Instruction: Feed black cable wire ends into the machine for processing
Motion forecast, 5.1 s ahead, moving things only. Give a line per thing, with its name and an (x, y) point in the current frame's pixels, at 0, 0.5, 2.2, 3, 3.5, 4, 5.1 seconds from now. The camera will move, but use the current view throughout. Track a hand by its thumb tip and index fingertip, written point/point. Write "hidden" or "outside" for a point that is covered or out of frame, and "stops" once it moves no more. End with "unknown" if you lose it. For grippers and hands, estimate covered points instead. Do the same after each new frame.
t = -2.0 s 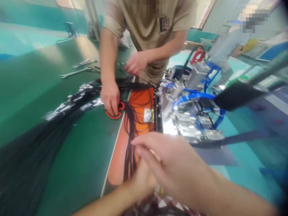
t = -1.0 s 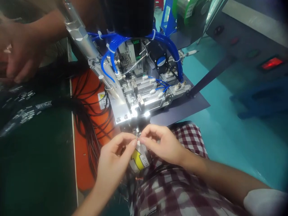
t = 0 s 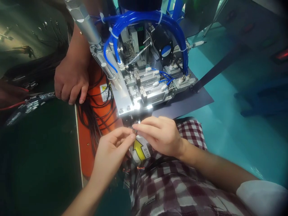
black cable with stripped wire ends: (135, 133) (136, 133) (138, 134) (138, 141) (137, 134) stops
right hand: (142, 130)/(134, 130) (141, 130)/(141, 135) (136, 132)/(142, 134) (136, 136)/(140, 140) (139, 131)/(141, 133) (139, 130)/(141, 135) (133, 133)/(134, 134)

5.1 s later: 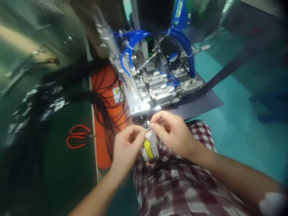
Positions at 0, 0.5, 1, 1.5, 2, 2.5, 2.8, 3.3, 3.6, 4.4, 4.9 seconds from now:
red-handled wire cutters: (80, 136) (67, 146) (176, 154) (205, 104) stops
black cable with stripped wire ends: (147, 130) (147, 131) (146, 132) (148, 133) (142, 140) (144, 137) (147, 136) (146, 136) (145, 131) (147, 124) (146, 122)
right hand: (143, 129)/(144, 130) (82, 150)/(78, 152) (212, 178)/(196, 161) (202, 112)/(204, 112) (69, 108)/(70, 101) (70, 102)/(71, 93) (97, 111)/(100, 106) (100, 119)/(90, 127) (151, 126)/(151, 130) (147, 121)/(149, 124) (148, 121)/(151, 125)

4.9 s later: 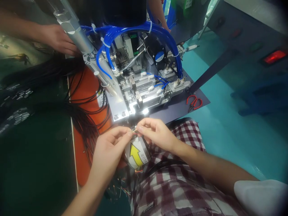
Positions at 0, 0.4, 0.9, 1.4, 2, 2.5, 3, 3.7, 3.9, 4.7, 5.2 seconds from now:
left hand: (135, 132)/(133, 136) (134, 132)/(131, 137) (135, 133)/(132, 138) (137, 135)/(135, 139) (131, 133)/(135, 131) (129, 134)/(135, 129) stops
right hand: (135, 130)/(138, 134) (133, 133)/(137, 134) (136, 128)/(138, 133) (136, 133)/(140, 137) (137, 126)/(143, 130) (138, 124)/(142, 129) (138, 125)/(142, 129) (138, 126)/(141, 129) (138, 127)/(141, 129) stops

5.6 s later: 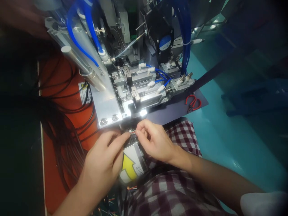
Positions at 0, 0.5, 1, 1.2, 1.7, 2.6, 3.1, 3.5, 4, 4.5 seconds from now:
right hand: (138, 132)/(139, 135) (139, 128)/(139, 133) (136, 131)/(137, 133) (134, 133)/(136, 134) (134, 132)/(136, 134) (132, 127)/(134, 132) (134, 129)/(134, 132) (137, 132)/(133, 130) (136, 132)/(136, 134) (136, 130)/(137, 134)

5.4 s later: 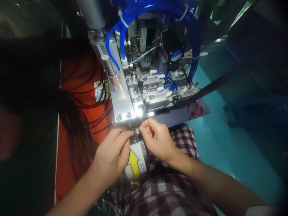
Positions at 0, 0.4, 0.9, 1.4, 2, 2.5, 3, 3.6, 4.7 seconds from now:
black cable with stripped wire ends: (135, 131) (136, 131) (134, 131) (136, 132) (136, 131) (135, 132) (135, 133) (131, 134) (129, 136)
left hand: (126, 138)/(134, 134) (127, 139)/(134, 134) (128, 138)/(135, 135) (127, 138)/(134, 134) (126, 139)/(134, 134) (121, 140)/(131, 135) (116, 142)/(131, 135) (113, 143)/(124, 138) unknown
right hand: (141, 129)/(142, 133) (142, 127)/(143, 133) (136, 129)/(138, 132) (138, 127)/(141, 131) (142, 126)/(144, 135) (142, 128)/(144, 134) (144, 122)/(143, 133) (141, 127)/(144, 135) (145, 122)/(144, 132)

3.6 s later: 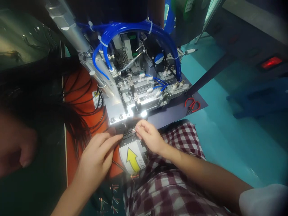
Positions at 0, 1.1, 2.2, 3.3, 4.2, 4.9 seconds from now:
right hand: (136, 127)/(139, 134) (139, 122)/(140, 131) (150, 124)/(152, 132) (150, 128)/(152, 136) (135, 128)/(139, 133) (143, 126)/(145, 133)

